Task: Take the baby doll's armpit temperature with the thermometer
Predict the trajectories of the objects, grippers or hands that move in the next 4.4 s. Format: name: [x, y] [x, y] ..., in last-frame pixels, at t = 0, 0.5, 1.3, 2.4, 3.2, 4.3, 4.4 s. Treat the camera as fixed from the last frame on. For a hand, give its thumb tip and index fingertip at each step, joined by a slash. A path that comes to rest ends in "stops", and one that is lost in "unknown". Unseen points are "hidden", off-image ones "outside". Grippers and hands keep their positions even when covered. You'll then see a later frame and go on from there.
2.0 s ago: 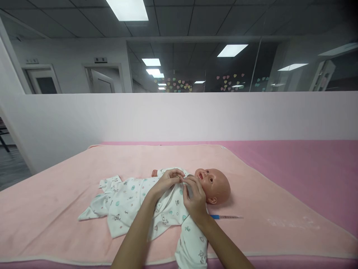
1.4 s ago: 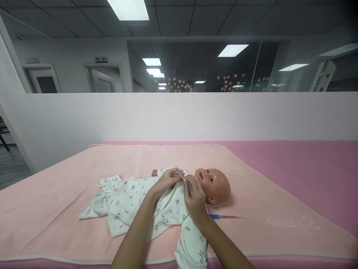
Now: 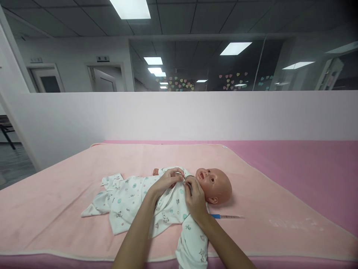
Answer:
white patterned baby onesie: [143, 200] [143, 200] [143, 200] [142, 200] [141, 201] [151, 212] [151, 213]
left hand: [184, 179]/[185, 177] [183, 181]/[181, 179] [184, 183]/[184, 182] [183, 182]/[185, 179] [183, 182]/[184, 180] [175, 201]/[176, 189] [176, 202]/[175, 191]

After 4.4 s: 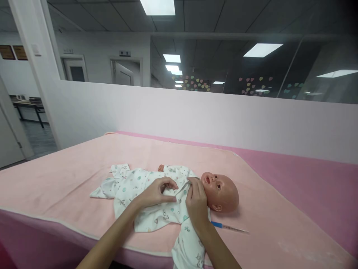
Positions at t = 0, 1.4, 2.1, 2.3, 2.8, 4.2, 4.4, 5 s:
white patterned baby onesie: [152, 207] [145, 196] stops
left hand: [178, 201]/[178, 190] [177, 197]/[180, 193] [178, 198]/[180, 196] [178, 197]/[179, 196] [177, 198]/[179, 196] [173, 193]/[175, 196] stops
right hand: [192, 187]/[185, 180] [183, 194]/[180, 197] [183, 195]/[181, 200] [183, 195]/[180, 200] [182, 194]/[179, 198] [182, 193]/[179, 197] stops

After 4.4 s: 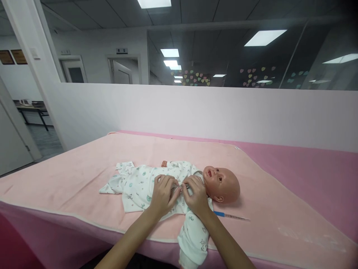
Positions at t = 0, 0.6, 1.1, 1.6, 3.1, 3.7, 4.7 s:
white patterned baby onesie: [150, 189] [149, 189] [157, 195] [154, 191] [156, 188] stops
left hand: [178, 187]/[179, 187] [177, 187]/[181, 185] [153, 192]/[159, 189] [162, 194]/[165, 187] [162, 194]/[164, 197] [160, 192]/[165, 190] [160, 189]/[160, 190]
right hand: [185, 185]/[183, 188] [185, 184]/[183, 187] [187, 183]/[183, 184] [170, 190]/[167, 190] [169, 188]/[170, 191] [171, 188]/[171, 192] [178, 186]/[174, 186]

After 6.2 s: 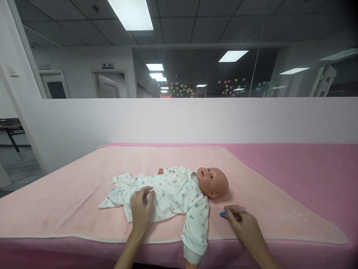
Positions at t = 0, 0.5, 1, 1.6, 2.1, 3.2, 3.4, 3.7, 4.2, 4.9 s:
glass thermometer with blue end: [233, 212] [235, 185] [252, 184] [251, 178] [228, 202] [221, 201] [213, 201] [222, 202] [264, 189] [232, 173]
right hand: [225, 208]/[223, 215] [257, 169]/[251, 181] [229, 192]/[222, 198] [224, 184]/[220, 173] [222, 192]/[217, 201] [220, 188]/[213, 196] [220, 184]/[213, 193] [225, 196]/[217, 206] [254, 191]/[246, 191] [216, 169]/[211, 173]

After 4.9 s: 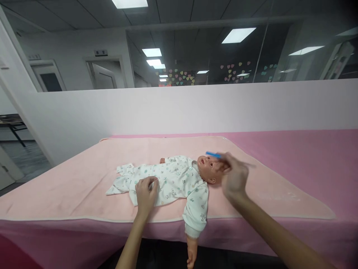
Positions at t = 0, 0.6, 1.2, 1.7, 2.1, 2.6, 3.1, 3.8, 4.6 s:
glass thermometer with blue end: [229, 160] [230, 189] [218, 198] [217, 196] [219, 193] stops
white patterned baby onesie: [164, 183] [164, 183] [164, 184] [163, 184] [164, 184] [165, 183] [166, 183] [163, 184] [157, 186]
left hand: [157, 182]/[158, 182] [164, 179]/[166, 177] [190, 173]/[193, 172] [189, 172]/[191, 173] [188, 172]/[188, 175] [186, 171]/[186, 173] [186, 172]/[186, 170] [183, 176]/[185, 173] [177, 177]/[180, 177]
right hand: [214, 157]/[209, 162] [225, 189]/[223, 192] [211, 199]/[214, 194] [212, 205]/[212, 187] [206, 193]/[204, 185] [191, 174]/[185, 164] [192, 173]/[188, 162] [195, 172]/[188, 170] [183, 181]/[175, 176]

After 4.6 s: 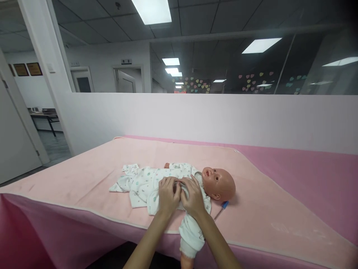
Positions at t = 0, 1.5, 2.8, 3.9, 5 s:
left hand: [178, 184]/[181, 184] [176, 181]/[179, 182] [164, 185]/[168, 187] [167, 186]/[170, 187] [165, 186]/[167, 183]

